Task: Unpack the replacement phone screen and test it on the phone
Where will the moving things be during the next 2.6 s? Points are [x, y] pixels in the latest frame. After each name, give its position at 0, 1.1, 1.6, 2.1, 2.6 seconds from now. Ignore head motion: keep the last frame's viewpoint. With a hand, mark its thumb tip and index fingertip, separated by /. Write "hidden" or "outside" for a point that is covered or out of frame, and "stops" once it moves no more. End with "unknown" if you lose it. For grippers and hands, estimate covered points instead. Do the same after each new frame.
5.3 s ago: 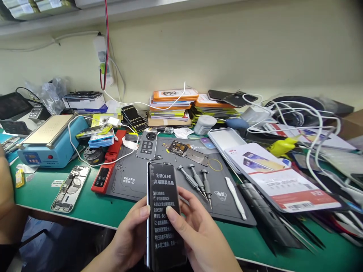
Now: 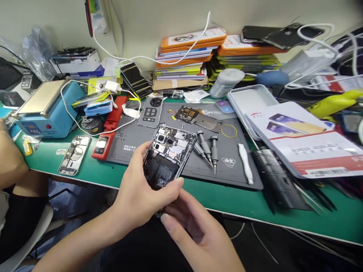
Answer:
opened phone with replacement OLED screen: [166, 165] [150, 173] [148, 168] stops
left hand: [180, 178]/[152, 144] [154, 194]/[139, 151] [154, 208]/[146, 158] [151, 207]/[148, 163] [149, 212]/[148, 166]
right hand: [165, 215]/[165, 183] [168, 215]/[163, 180] [166, 214]/[159, 181] [159, 210]/[155, 178] [164, 216]/[160, 180]

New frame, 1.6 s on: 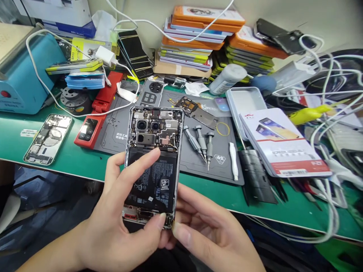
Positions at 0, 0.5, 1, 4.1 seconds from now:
opened phone with replacement OLED screen: [152, 165] [152, 164] [151, 165] [159, 169]
left hand: [154, 211]/[156, 153] [150, 209]/[157, 158] [147, 215]/[158, 163] [159, 235]/[97, 155]
right hand: [178, 225]/[167, 181] [167, 219]/[161, 177] [175, 228]/[168, 180] [170, 225]/[167, 195]

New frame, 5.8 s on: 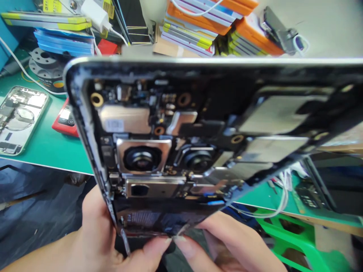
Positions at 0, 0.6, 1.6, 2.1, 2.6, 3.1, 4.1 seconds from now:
opened phone with replacement OLED screen: [167, 185] [163, 178] [151, 177] [144, 169] [135, 160] [139, 157] [138, 156]
left hand: [158, 247]/[128, 183] [158, 246]/[134, 185] [157, 237]/[119, 181] [154, 232]/[120, 172] [158, 227]/[114, 167] [162, 227]/[127, 163] [160, 221]/[121, 163]

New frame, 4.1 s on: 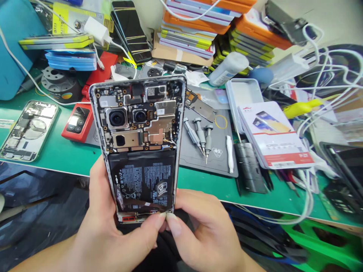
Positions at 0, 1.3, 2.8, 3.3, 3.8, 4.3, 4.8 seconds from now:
opened phone with replacement OLED screen: [141, 153] [142, 152] [142, 156] [142, 155] [143, 154] [90, 163] [99, 178]
left hand: [162, 212]/[125, 158] [165, 203]/[132, 150] [157, 202]/[142, 141] [158, 206]/[139, 138] [156, 207]/[136, 143] [131, 197]/[89, 166] [139, 193]/[93, 168]
right hand: [169, 213]/[167, 238] [162, 208]/[163, 229] [158, 209]/[163, 223] [160, 211]/[160, 227] [159, 211]/[159, 227] [147, 199]/[151, 201] [152, 198]/[160, 190]

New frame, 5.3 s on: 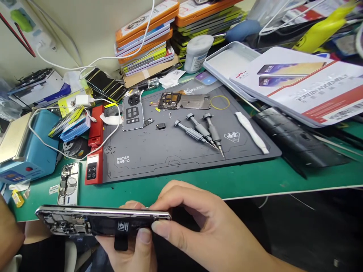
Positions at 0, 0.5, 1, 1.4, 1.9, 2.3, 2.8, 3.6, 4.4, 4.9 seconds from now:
opened phone with replacement OLED screen: [103, 221] [97, 237] [82, 252] [88, 249] [92, 247] [94, 244] [96, 240] [99, 225] [118, 197] [149, 215]
left hand: [143, 225]/[112, 210] [146, 230]/[108, 218] [136, 268]/[103, 235] outside/[106, 229] outside/[107, 226] outside/[108, 224] outside/[111, 221] outside/[113, 215] [135, 211]/[121, 185] [156, 221]/[147, 185]
right hand: [154, 221]/[151, 221] [153, 230]/[154, 226] [153, 244]/[149, 236] [153, 262]/[146, 262] [154, 255]/[150, 262] [156, 250]/[152, 244] [155, 241]/[148, 248] [156, 225]/[150, 232] [155, 205]/[159, 206] [179, 196]/[170, 185]

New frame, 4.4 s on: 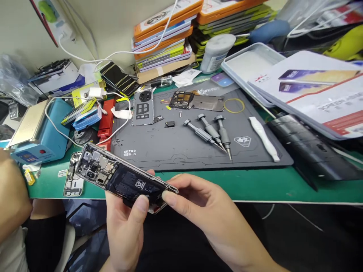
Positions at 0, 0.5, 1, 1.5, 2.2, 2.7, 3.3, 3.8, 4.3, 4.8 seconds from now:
opened phone with replacement OLED screen: [125, 181] [152, 200] [152, 200] [151, 198] [150, 205] [147, 200] [146, 198] [148, 199] [172, 185] [178, 176]
left hand: [139, 195]/[128, 172] [159, 206]/[152, 174] [159, 200]/[154, 185] [161, 205]/[153, 191] [160, 210]/[152, 199] [157, 203]/[149, 191] [155, 200]/[150, 190] [142, 190]/[146, 170] [159, 206]/[162, 166] [134, 165]/[138, 155]
right hand: [159, 192]/[162, 194] [182, 187]/[174, 177] [169, 203]/[164, 200] [167, 201]/[166, 206] [168, 209]/[158, 210] [163, 203]/[164, 208] [162, 202]/[163, 206] [157, 191]/[156, 177] [167, 178]/[155, 164] [185, 147]/[146, 166]

